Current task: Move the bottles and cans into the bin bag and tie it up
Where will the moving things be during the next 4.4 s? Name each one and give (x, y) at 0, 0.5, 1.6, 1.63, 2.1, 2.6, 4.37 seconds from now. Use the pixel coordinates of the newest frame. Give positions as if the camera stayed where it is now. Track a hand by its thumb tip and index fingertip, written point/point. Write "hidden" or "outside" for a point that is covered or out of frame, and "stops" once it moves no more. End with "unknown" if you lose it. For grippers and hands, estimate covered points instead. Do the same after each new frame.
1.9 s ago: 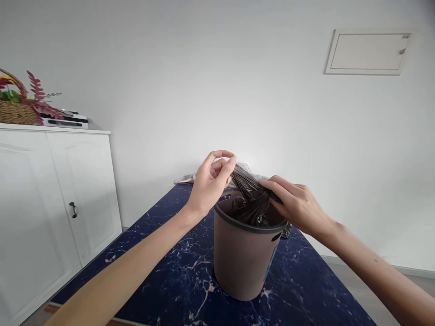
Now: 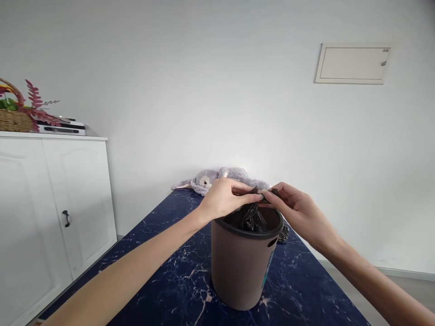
filled black bin bag: (250, 216) (246, 212) (238, 216) (237, 217) (254, 196) hidden (323, 274)
left hand: (265, 197)/(261, 200) (244, 185)/(240, 189) (231, 182)/(230, 182) (228, 181)/(227, 180) (196, 233)/(191, 235) (196, 233)/(196, 228) (176, 245)/(175, 226)
right hand: (264, 193)/(265, 202) (265, 207)/(268, 215) (241, 215)/(247, 220) (241, 215)/(247, 220) (256, 166)/(259, 169) unknown

